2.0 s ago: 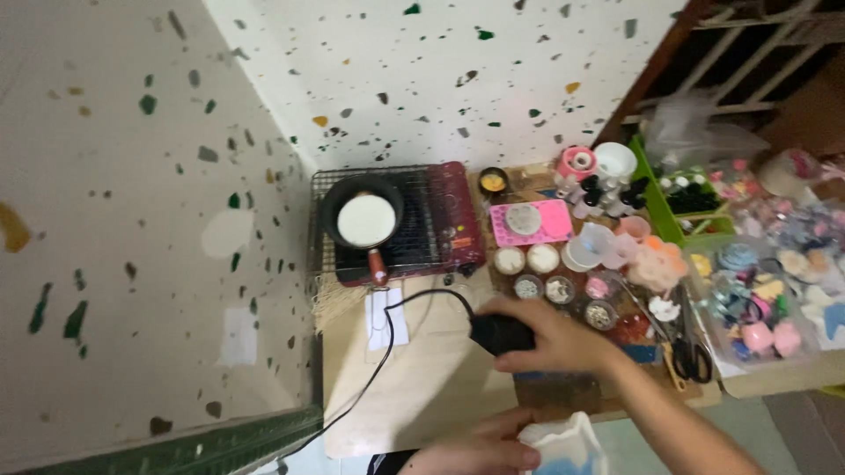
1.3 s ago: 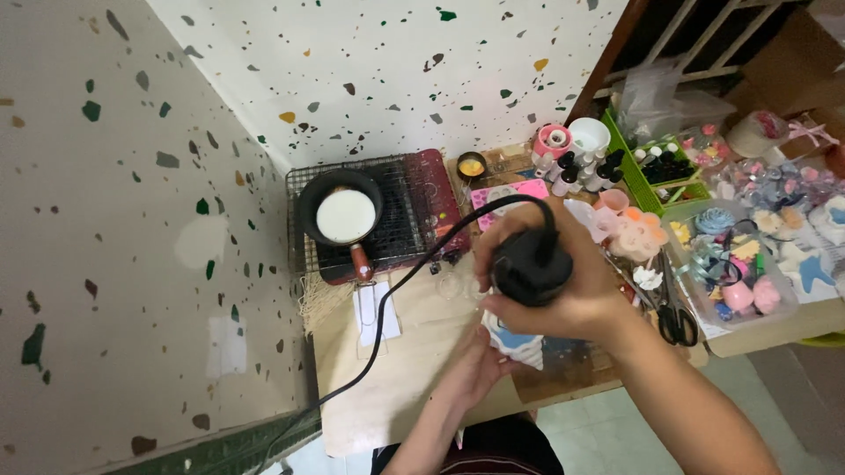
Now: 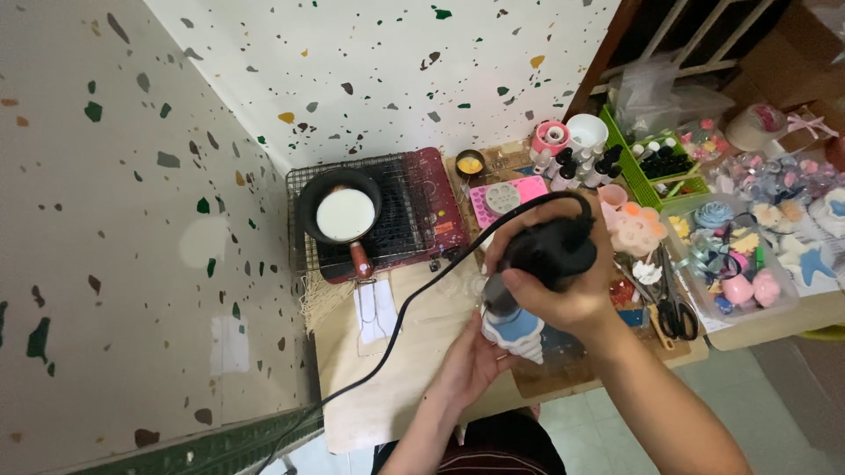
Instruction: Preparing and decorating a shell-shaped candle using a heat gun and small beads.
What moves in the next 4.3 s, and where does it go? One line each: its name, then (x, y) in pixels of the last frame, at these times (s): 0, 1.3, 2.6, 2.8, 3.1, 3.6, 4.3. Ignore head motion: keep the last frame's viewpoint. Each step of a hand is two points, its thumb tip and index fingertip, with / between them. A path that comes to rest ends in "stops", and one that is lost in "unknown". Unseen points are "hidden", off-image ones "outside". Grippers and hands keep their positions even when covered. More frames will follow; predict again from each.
black corded heat gun with red nozzle: (544, 259) (540, 266) (535, 269) (528, 279) (531, 280) (540, 261) (547, 257)
right hand: (504, 273)/(536, 218) (499, 282)/(529, 231) (492, 285)/(523, 233) (488, 296)/(509, 243) (488, 297)/(513, 246) (496, 271)/(528, 224) (503, 268)/(537, 224)

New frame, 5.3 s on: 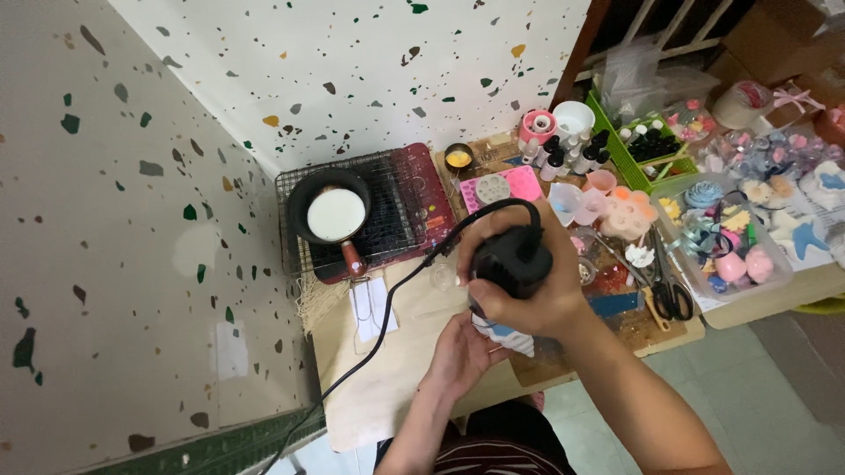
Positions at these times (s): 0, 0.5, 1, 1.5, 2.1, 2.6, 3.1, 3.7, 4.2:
white shell-shaped candle with blue wax: (504, 334) (504, 330) (503, 326) (503, 331) (503, 325) (502, 328) (474, 317) (487, 308) (492, 311)
black corded heat gun with red nozzle: (511, 264) (508, 257) (513, 253) (507, 260) (511, 246) (508, 254) (519, 283) (545, 275) (537, 260)
right hand: (471, 283)/(492, 225) (469, 276)/(491, 224) (471, 270)/(498, 220) (465, 279)/(487, 228) (472, 263)/(496, 212) (469, 275)/(493, 221) (479, 303)/(498, 252) (503, 294)/(528, 242) (497, 278)/(524, 226)

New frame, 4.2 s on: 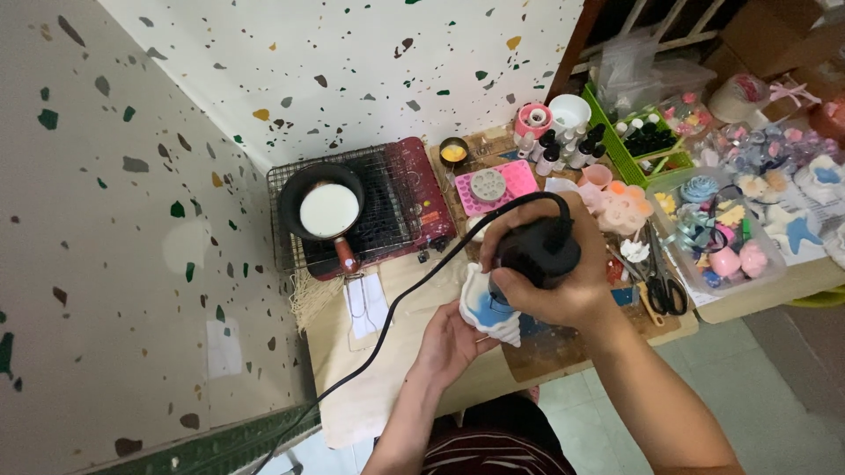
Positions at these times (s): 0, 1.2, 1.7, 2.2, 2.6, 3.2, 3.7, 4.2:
black corded heat gun with red nozzle: (535, 256) (539, 278) (547, 262) (542, 257) (544, 267) stops
right hand: (493, 274)/(521, 221) (496, 301)/(520, 241) (507, 280)/(535, 223) (504, 273)/(529, 218) (503, 285)/(528, 228) (498, 284)/(525, 228) (502, 280)/(530, 224) (503, 281)/(532, 225)

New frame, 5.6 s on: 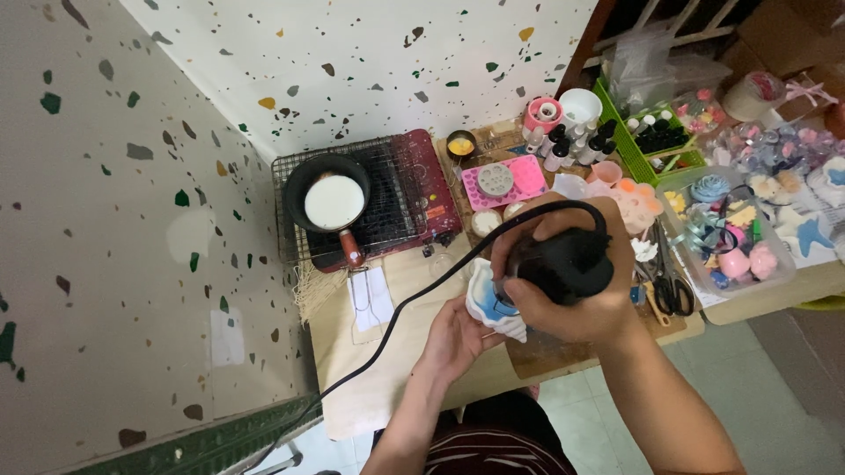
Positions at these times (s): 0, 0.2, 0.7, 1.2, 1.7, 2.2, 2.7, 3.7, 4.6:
white shell-shaped candle with blue wax: (491, 301) (489, 301) (501, 314) (505, 310) (505, 310) (506, 310) (505, 310) (522, 304) (520, 335)
black corded heat gun with red nozzle: (558, 267) (556, 270) (521, 238) (514, 224) (512, 226) (512, 227) (512, 228) (368, 406) (419, 319)
left hand: (464, 293)/(499, 289) (464, 295)/(497, 288) (470, 296)/(503, 292) (471, 296)/(507, 295) (470, 297)/(504, 291) (470, 295)/(505, 292) (470, 294)/(504, 290) (489, 301)/(521, 302) (492, 327)/(518, 324)
right hand: (508, 283)/(546, 228) (506, 287)/(538, 230) (478, 255)/(509, 197) (474, 235)/(508, 186) (472, 238)/(504, 188) (472, 239)/(503, 186) (472, 239)/(503, 189) (376, 417)/(359, 371) (464, 345)/(463, 338)

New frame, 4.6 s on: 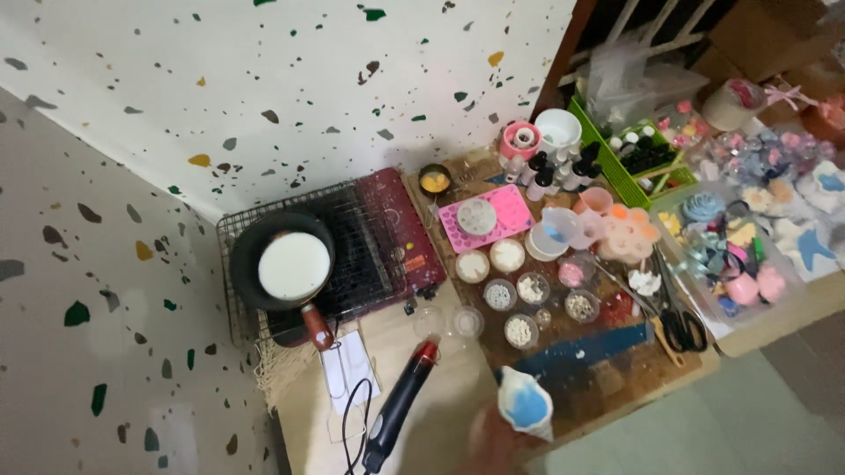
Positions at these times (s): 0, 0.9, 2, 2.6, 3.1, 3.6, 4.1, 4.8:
white shell-shaped candle with blue wax: (526, 404) (506, 344) (512, 346) (480, 346) (489, 347) (495, 341) (504, 340) (508, 344)
tiny white shell bead: hidden hidden (532, 340) (514, 342) stops
tiny white shell bead: hidden hidden hidden hidden hidden (522, 332) (514, 347) (519, 347)
left hand: (492, 398)/(521, 390) (473, 344)/(497, 329) (482, 348)/(509, 334) (453, 350)/(474, 333) (459, 353)/(481, 335) (463, 346)/(488, 330) (480, 349)/(503, 331) (481, 353)/(503, 333)
right hand: (462, 428)/(460, 419) (522, 340)/(515, 327) (531, 346)/(534, 340) (534, 344)/(533, 338) (517, 348)/(517, 342) (529, 341)/(527, 330) (520, 355)/(522, 347) (522, 358)/(525, 345)

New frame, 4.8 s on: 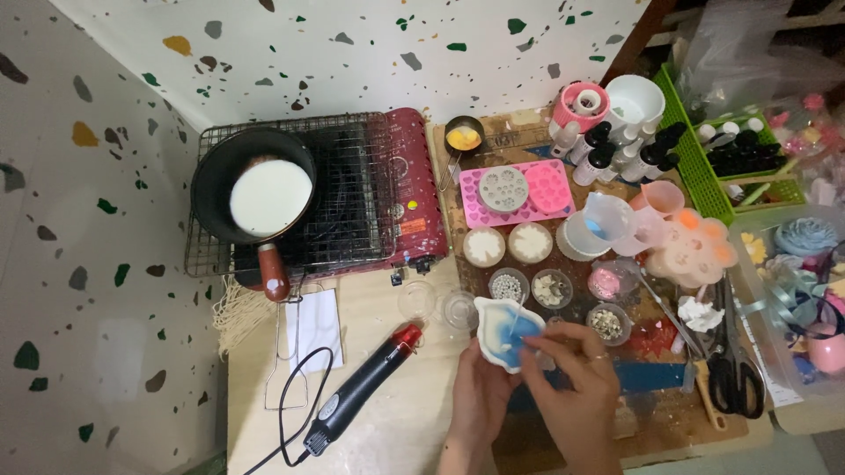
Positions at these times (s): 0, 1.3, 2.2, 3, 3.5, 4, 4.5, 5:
white shell-shaped candle with blue wax: (508, 334) (488, 343) (516, 345) (517, 348) (515, 349) (511, 347) (525, 351) (533, 349)
left hand: (472, 338)/(505, 320) (450, 344)/(477, 325) (475, 342)/(508, 330) (483, 342)/(514, 329) (480, 345)/(511, 333) (473, 344)/(505, 330) (485, 346)/(519, 335) (492, 344)/(524, 333)
right hand: (522, 357)/(529, 341) (571, 307)/(570, 295) (548, 321)/(547, 311) (522, 327)/(530, 309) (531, 328)/(548, 306) (620, 287)/(622, 273) (596, 332)/(602, 319) (604, 328)/(613, 319)

